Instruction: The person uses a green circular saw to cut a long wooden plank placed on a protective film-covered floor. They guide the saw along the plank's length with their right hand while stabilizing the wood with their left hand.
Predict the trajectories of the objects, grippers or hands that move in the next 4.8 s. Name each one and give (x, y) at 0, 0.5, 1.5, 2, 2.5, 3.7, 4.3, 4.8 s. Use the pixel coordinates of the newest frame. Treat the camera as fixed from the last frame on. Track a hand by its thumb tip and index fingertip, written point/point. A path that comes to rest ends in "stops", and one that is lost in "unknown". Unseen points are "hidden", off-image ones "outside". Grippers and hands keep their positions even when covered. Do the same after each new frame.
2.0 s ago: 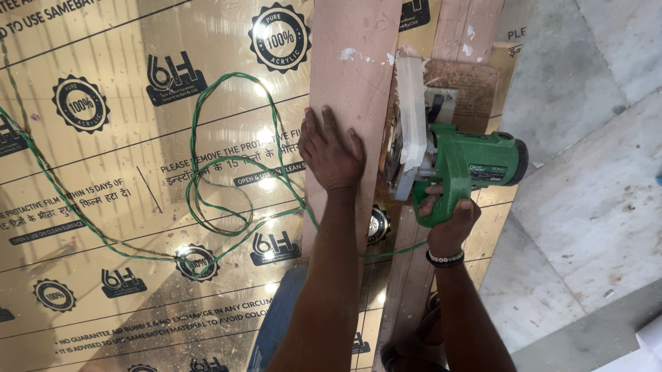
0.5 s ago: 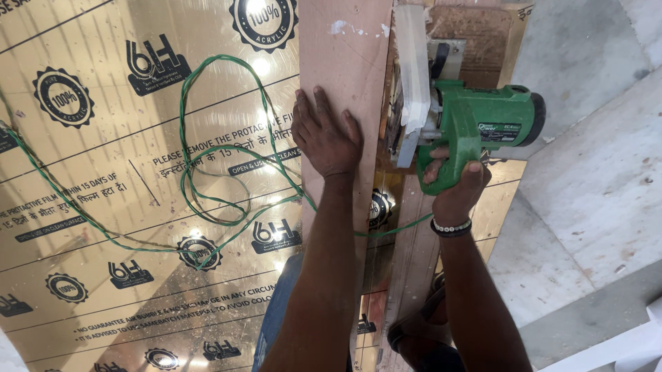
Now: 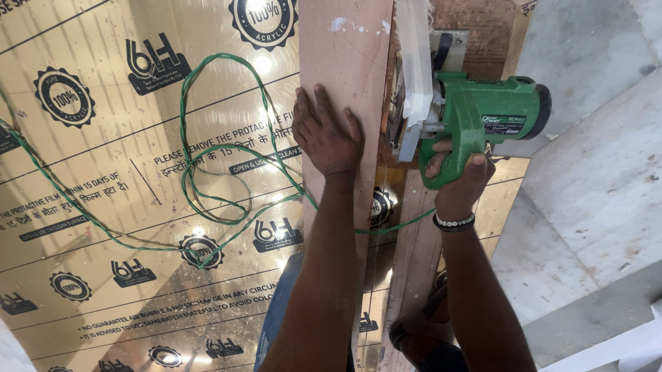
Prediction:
green circular saw: (464, 96) (467, 91) (472, 80) (473, 74) (475, 68) (478, 52) (481, 43) (483, 35)
right hand: (487, 157)/(441, 150) (490, 153)/(443, 145) (496, 139)/(444, 134) (497, 130)/(444, 128) (499, 123)/(446, 121) (507, 101)/(450, 105) (512, 90)/(451, 95) (514, 79)/(454, 87)

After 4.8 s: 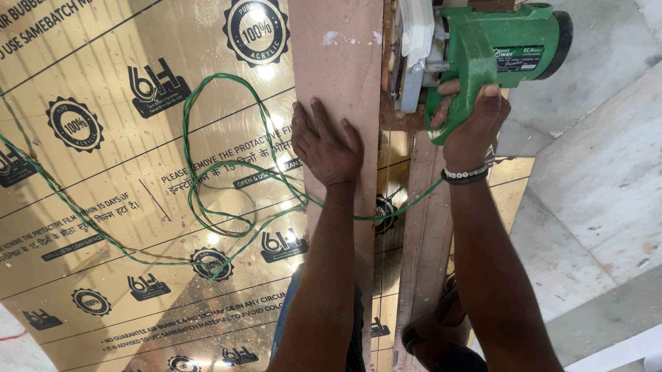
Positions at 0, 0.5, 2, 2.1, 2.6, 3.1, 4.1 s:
green circular saw: (471, 42) (472, 35) (478, 12) (477, 10) outside (482, 0) outside
left hand: (342, 122)/(310, 99) (342, 122)/(310, 99) (344, 121)/(311, 98) (344, 121)/(311, 98) (344, 122)/(311, 99) (344, 121)/(312, 98) (343, 104)/(311, 81)
right hand: (504, 87)/(446, 94) (505, 80)/(446, 88) (511, 51)/(448, 65) (511, 49)/(448, 64) (513, 39)/(449, 57) (517, 34)/(451, 53) (508, 17)/(452, 42)

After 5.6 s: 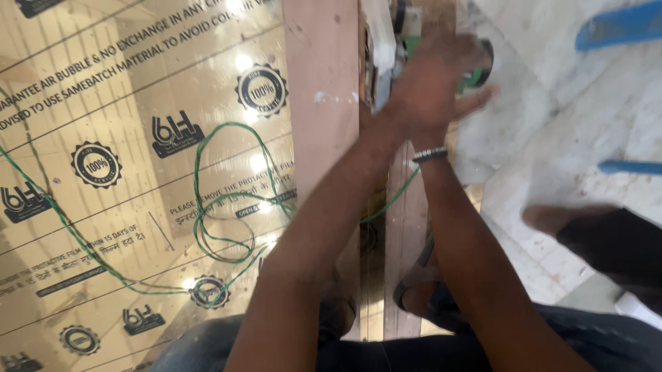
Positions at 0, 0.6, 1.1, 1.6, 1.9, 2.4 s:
left hand: (486, 86)/(475, 59) (477, 77)/(459, 81) (466, 67)/(453, 82) (467, 59)/(454, 79) (466, 56)/(455, 75) (468, 53)/(448, 77)
right hand: (422, 88)/(416, 78) (453, 83)/(445, 72) (443, 75)/(449, 62) (437, 81)/(445, 64) (438, 78)/(443, 61) (443, 73)/(447, 59)

